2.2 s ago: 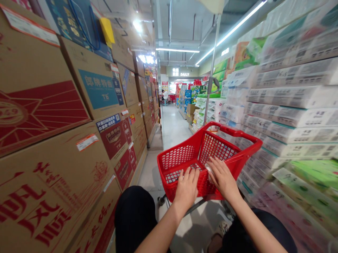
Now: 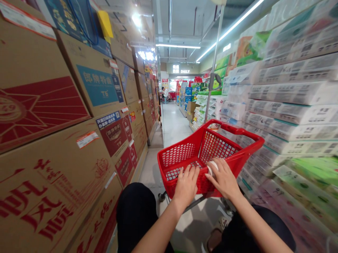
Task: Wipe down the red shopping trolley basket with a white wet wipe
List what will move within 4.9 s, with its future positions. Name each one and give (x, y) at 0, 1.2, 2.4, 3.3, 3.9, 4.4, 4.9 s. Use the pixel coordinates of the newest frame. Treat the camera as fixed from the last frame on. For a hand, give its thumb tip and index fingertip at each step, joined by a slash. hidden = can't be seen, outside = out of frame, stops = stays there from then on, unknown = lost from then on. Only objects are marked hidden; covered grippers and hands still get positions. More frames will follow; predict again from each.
white wet wipe: (212, 168) (219, 163) (211, 166) (199, 173) stops
left hand: (197, 184)/(200, 168) (194, 183)/(197, 167) (187, 182)/(190, 166) (190, 181)/(192, 165) (192, 182)/(194, 167) (193, 182)/(194, 167) (193, 182)/(197, 164)
right hand: (208, 174)/(208, 163) (216, 168)/(216, 156) (208, 170)/(207, 158) (197, 178)/(196, 163) (202, 178)/(200, 163) (198, 180)/(196, 165) (198, 179)/(197, 165)

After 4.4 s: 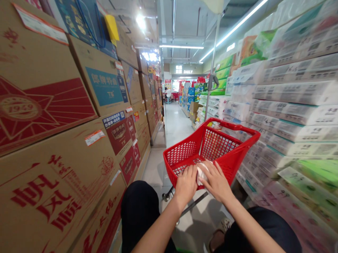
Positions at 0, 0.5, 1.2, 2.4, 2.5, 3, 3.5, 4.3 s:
white wet wipe: (202, 174) (203, 174) (199, 173) (214, 167) (213, 168) (211, 170) (215, 167) (203, 175)
left hand: (195, 181)/(197, 167) (195, 181)/(199, 163) (190, 181)/(190, 166) (193, 183)/(194, 168) (195, 183)/(195, 167) (195, 184)/(196, 168) (191, 180)/(194, 172) (194, 183)/(194, 173)
right hand: (201, 179)/(199, 164) (200, 179)/(199, 164) (199, 177)/(197, 164) (211, 167)/(209, 159) (209, 168)/(208, 160) (207, 171)/(206, 162) (213, 169)/(211, 158) (201, 184)/(198, 168)

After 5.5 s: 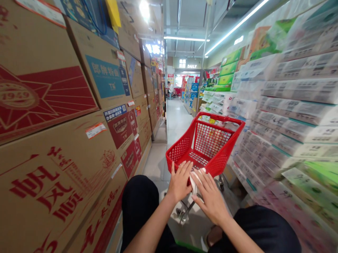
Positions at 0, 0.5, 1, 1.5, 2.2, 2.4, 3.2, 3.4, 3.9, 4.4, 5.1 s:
white wet wipe: (196, 181) (196, 180) (199, 179) (201, 177) (202, 180) (211, 177) (226, 188) (215, 179) (212, 182) (212, 189) hidden
left hand: (193, 182)/(194, 164) (193, 181)/(192, 162) (195, 181)/(194, 162) (195, 180)/(195, 162) (197, 182)/(199, 164) (197, 182)/(198, 167) (198, 184)/(199, 170) (197, 183)/(199, 169) (200, 186)/(200, 171) (200, 186)/(201, 171) (216, 190)/(219, 177)
right hand: (194, 194)/(193, 174) (194, 193)/(194, 173) (196, 191)/(196, 172) (196, 187)/(196, 169) (200, 192)/(199, 174) (210, 183)/(208, 168) (199, 192)/(201, 174) (207, 192)/(207, 174) (212, 187)/(209, 173) (216, 184)/(212, 170) (220, 174)/(214, 164)

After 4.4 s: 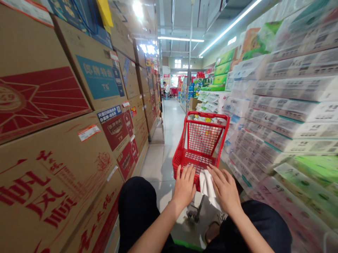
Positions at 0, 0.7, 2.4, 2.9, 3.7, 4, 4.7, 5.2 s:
white wet wipe: (208, 186) hidden (187, 223) (180, 205) (196, 185) (197, 182) (188, 184) (188, 188)
left hand: (197, 184)/(197, 170) (212, 188)/(214, 174) (186, 230)/(186, 225) unknown
right hand: (212, 181)/(207, 168) (215, 172)/(210, 162) unknown

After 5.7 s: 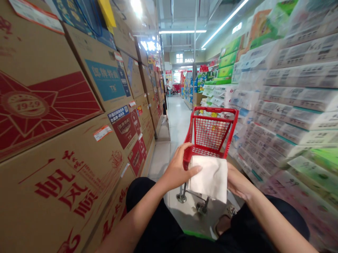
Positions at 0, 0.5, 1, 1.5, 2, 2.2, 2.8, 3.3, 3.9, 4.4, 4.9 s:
red shopping trolley: (209, 143) (209, 143) (209, 143) (206, 147) (200, 147) (197, 145) (187, 145) (185, 147) (191, 147) (190, 140) (189, 141)
white wet wipe: (209, 177) (208, 173) (229, 149) (221, 165) (222, 165) (219, 163) (214, 162) (216, 159) (225, 160) (220, 159) (221, 157)
left hand: (200, 168)/(196, 150) (199, 165)/(200, 158) (194, 165)/(196, 152) (196, 170)/(198, 156) (205, 174)/(203, 155) (203, 173)/(205, 154) (205, 176)/(208, 156) (203, 177)/(202, 152) (199, 176)/(205, 161) (194, 163)/(200, 147) (201, 166)/(207, 149)
right hand: (210, 168)/(205, 161) (217, 163)/(205, 163) (228, 160)/(225, 147) (210, 174)/(208, 157) (221, 175)/(218, 160) (213, 174)/(213, 159) (211, 172)/(208, 159) (214, 169)/(209, 157) (222, 169)/(218, 156) (219, 169)/(216, 156) (214, 165)/(215, 152)

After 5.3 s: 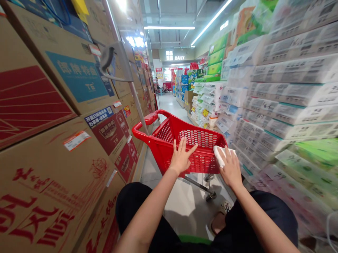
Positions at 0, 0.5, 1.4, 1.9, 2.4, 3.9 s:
white wet wipe: (222, 156) (219, 154) (212, 153) (212, 154) (219, 156) (217, 165)
left hand: (192, 161)/(200, 145) (196, 163)/(201, 147) (197, 165)/(201, 147) (197, 165)/(201, 148) (197, 165)/(201, 148) (195, 168)/(202, 156)
right hand: (219, 164)/(217, 148) (217, 163)/(213, 150) (205, 161)/(204, 148) (206, 161)/(206, 148) (213, 161)/(213, 147) (217, 175)/(212, 162)

